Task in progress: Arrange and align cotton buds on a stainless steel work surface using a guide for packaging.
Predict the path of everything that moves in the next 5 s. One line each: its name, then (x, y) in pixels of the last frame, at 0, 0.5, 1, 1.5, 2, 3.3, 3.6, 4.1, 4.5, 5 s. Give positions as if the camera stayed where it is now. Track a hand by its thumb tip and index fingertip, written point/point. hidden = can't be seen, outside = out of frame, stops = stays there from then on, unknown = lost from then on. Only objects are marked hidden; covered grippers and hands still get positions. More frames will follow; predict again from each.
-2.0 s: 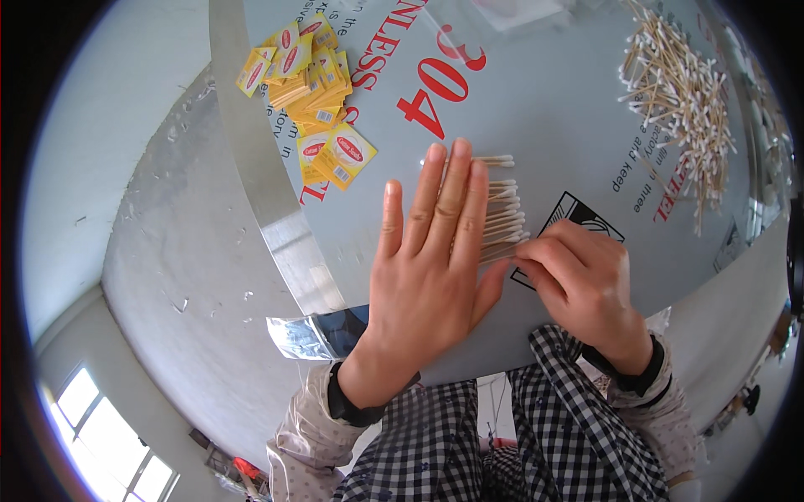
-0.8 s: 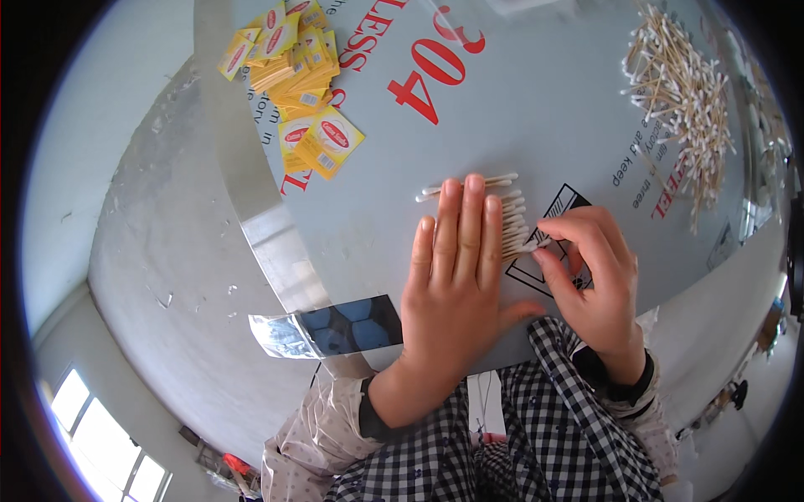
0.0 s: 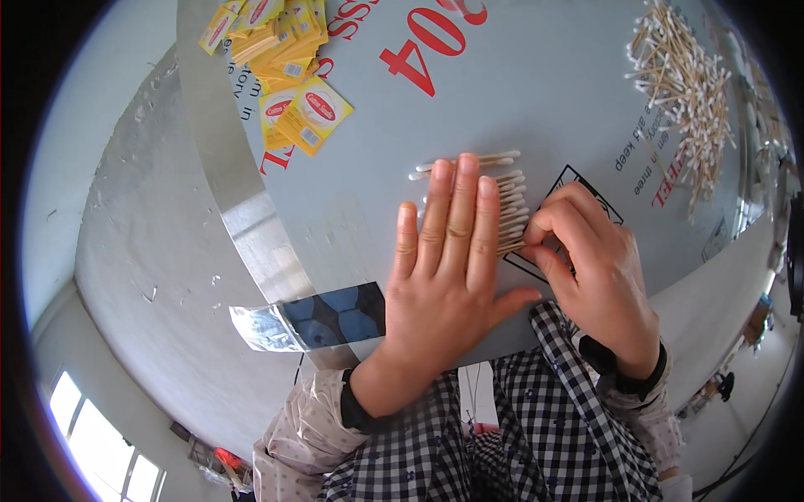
row of cotton buds: (481, 213) (477, 210) (477, 210) (477, 210) (477, 210) (502, 197) (492, 205) (487, 210) stops
small bunch of cotton buds: hidden hidden hidden hidden hidden (497, 151) (487, 162) (488, 166) (484, 163) (481, 165)
left hand: (534, 287)/(477, 176) (461, 321)/(439, 254) (474, 337)/(478, 277) (436, 290)/(435, 279) (447, 291)/(443, 286) (429, 219)/(401, 92) (311, 253)/(327, 110) (532, 290)/(471, 181) (532, 287)/(466, 171) unknown
right hand: (537, 239)/(545, 237) (550, 253)/(557, 256) (556, 240)/(558, 231) (539, 243)/(546, 237) (547, 237)/(546, 235) (625, 192)/(566, 102) (650, 200)/(588, 108) (579, 228)/(572, 215) (555, 248)/(544, 244) (555, 246)/(539, 239)

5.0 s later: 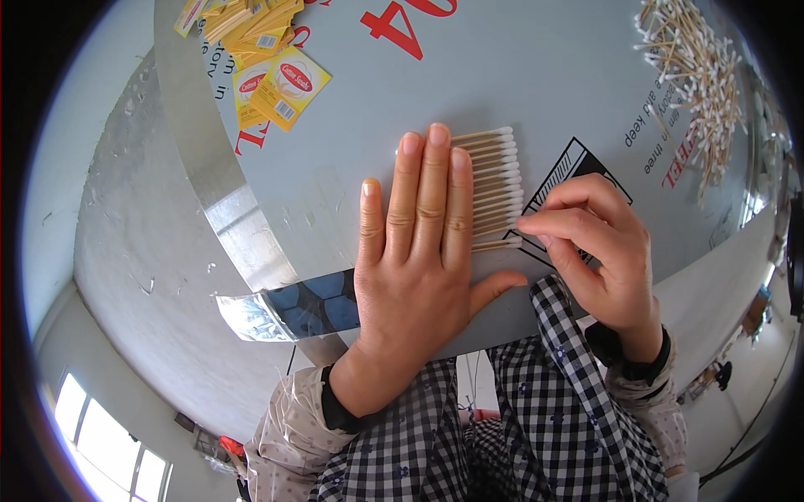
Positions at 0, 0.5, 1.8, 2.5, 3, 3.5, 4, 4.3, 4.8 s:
row of cotton buds: (470, 190) (466, 192) (462, 200) (462, 212) (459, 219) (457, 229) stops
small bunch of cotton buds: (468, 141) (465, 143) (460, 145) (460, 145) (452, 140) (503, 86) stops
right hand: (553, 232)/(535, 224) (549, 221)/(531, 213) (549, 202)/(525, 188) (546, 180)/(525, 166) (523, 130)/(514, 123) (572, 164)/(568, 142) (546, 201)/(531, 174) (544, 187)/(524, 158) (475, 183)/(445, 129)

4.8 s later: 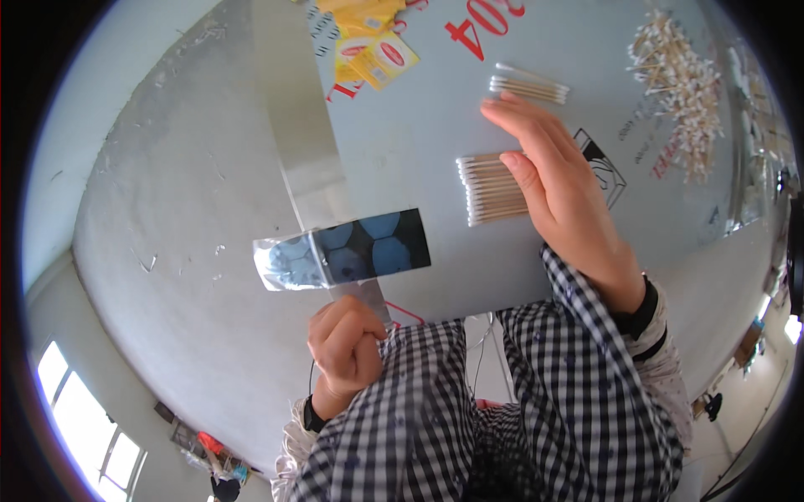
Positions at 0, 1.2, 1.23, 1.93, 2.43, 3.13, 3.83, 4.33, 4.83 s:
row of cotton buds: (500, 188) (502, 238) (502, 238) (479, 195) (438, 205) (433, 206) (428, 206) (433, 205) (437, 204)
left hand: (364, 328)/(373, 332) (265, 440)/(277, 448) (268, 424)/(282, 432) (368, 246)/(382, 247) (407, 238)/(401, 225) (399, 238)/(400, 217) (399, 237)/(399, 218) (402, 235)/(402, 218) (231, 198)/(223, 187)
right hand: (514, 153)/(498, 112) (607, 273)/(617, 197) (582, 217)/(587, 156) (501, 154)/(474, 100) (446, 166)/(429, 117) unknown

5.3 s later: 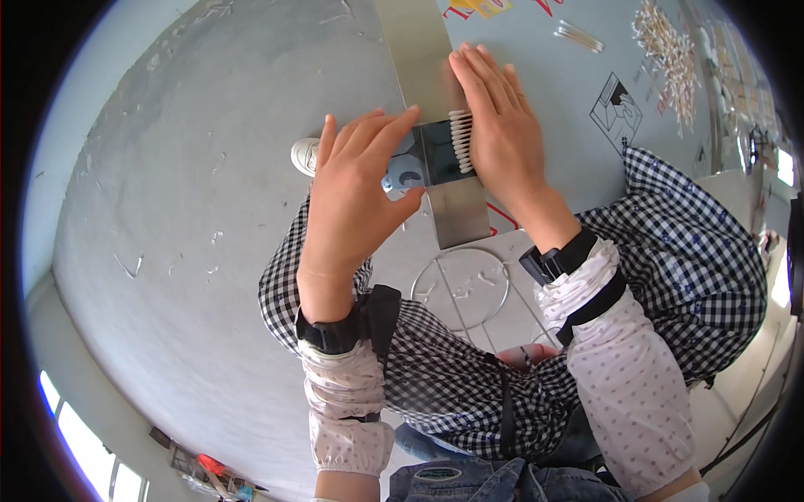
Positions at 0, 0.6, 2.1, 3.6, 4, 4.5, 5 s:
row of cotton buds: (472, 139) hidden (457, 152) (456, 139) (451, 142) (432, 156) (440, 157)
clear plastic bag: (401, 169) (412, 170) (419, 172) (415, 173) (417, 171) (410, 171) (416, 162)
left hand: (409, 185)/(415, 112) (417, 189)/(430, 126) (434, 187)/(435, 127) (434, 186)/(432, 122) (438, 187)/(434, 122) (434, 182)/(432, 120) (432, 145)/(410, 157)

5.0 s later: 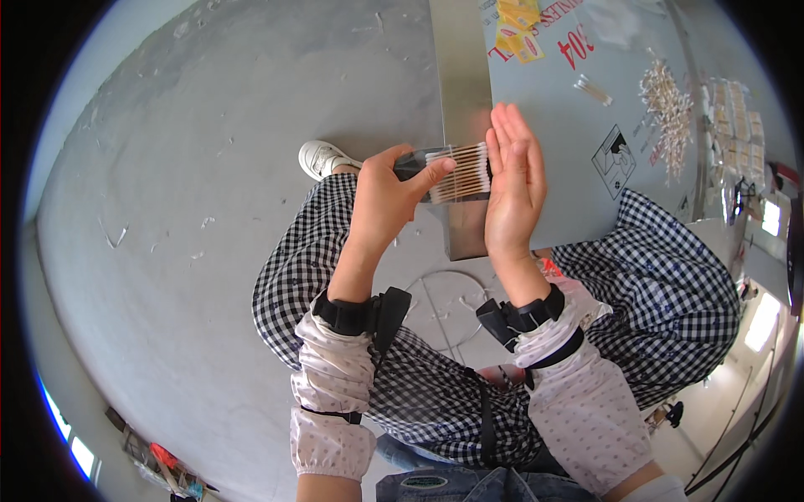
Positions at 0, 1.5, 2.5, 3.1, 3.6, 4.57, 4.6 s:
yellow label card: hidden (526, 47) (474, 174) (475, 165) (467, 171) (454, 175) (456, 175)
right hand: (530, 140)/(511, 106) (521, 61)/(541, 46) (485, 177)/(497, 168) (491, 162)/(495, 161) (482, 177)/(486, 169) (494, 169)/(509, 156) (499, 166)/(513, 154)

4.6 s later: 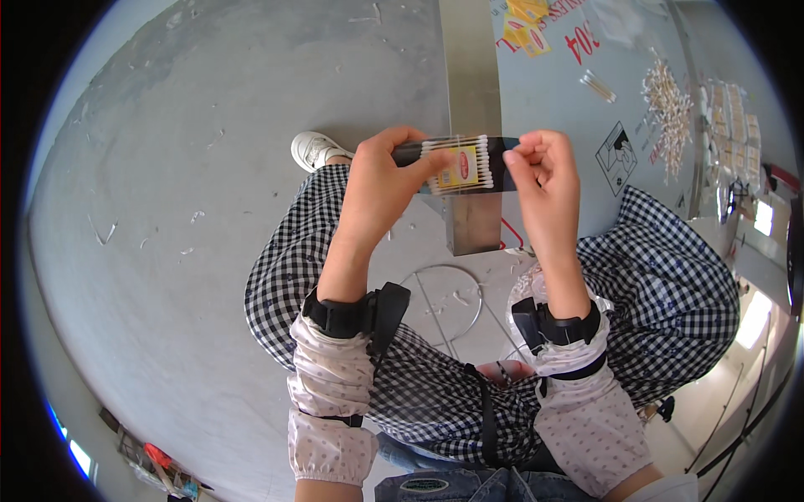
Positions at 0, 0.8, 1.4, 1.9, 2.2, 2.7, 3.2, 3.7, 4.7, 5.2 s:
small bunch of cotton buds: (598, 87) (598, 87) (580, 127) (578, 174) (569, 171) (564, 152) hidden hidden hidden hidden
clear plastic bag: (446, 166) (424, 176) (400, 188) stops
loose handful of cotton buds: hidden hidden (650, 97) (635, 93) (594, 118) (569, 126) (567, 141) (570, 153) (566, 140) (562, 136)
left hand: (451, 156)/(429, 154) (487, 129)/(489, 106) (562, 143)/(573, 124) (555, 188)/(575, 169) (549, 190)/(565, 165) (539, 173)/(560, 152) (580, 219)/(570, 149) (574, 246)/(571, 190) (579, 244)/(573, 182) (588, 226)/(581, 159)
right hand: (501, 159)/(517, 146) (772, 297)/(788, 282) (657, 134)/(662, 107) (643, 101)/(644, 92) (590, 142)/(592, 122) (654, 112)/(652, 93) (639, 134)/(644, 130) (601, 135)/(601, 123) (611, 126)/(613, 114) (611, 124)/(614, 121)

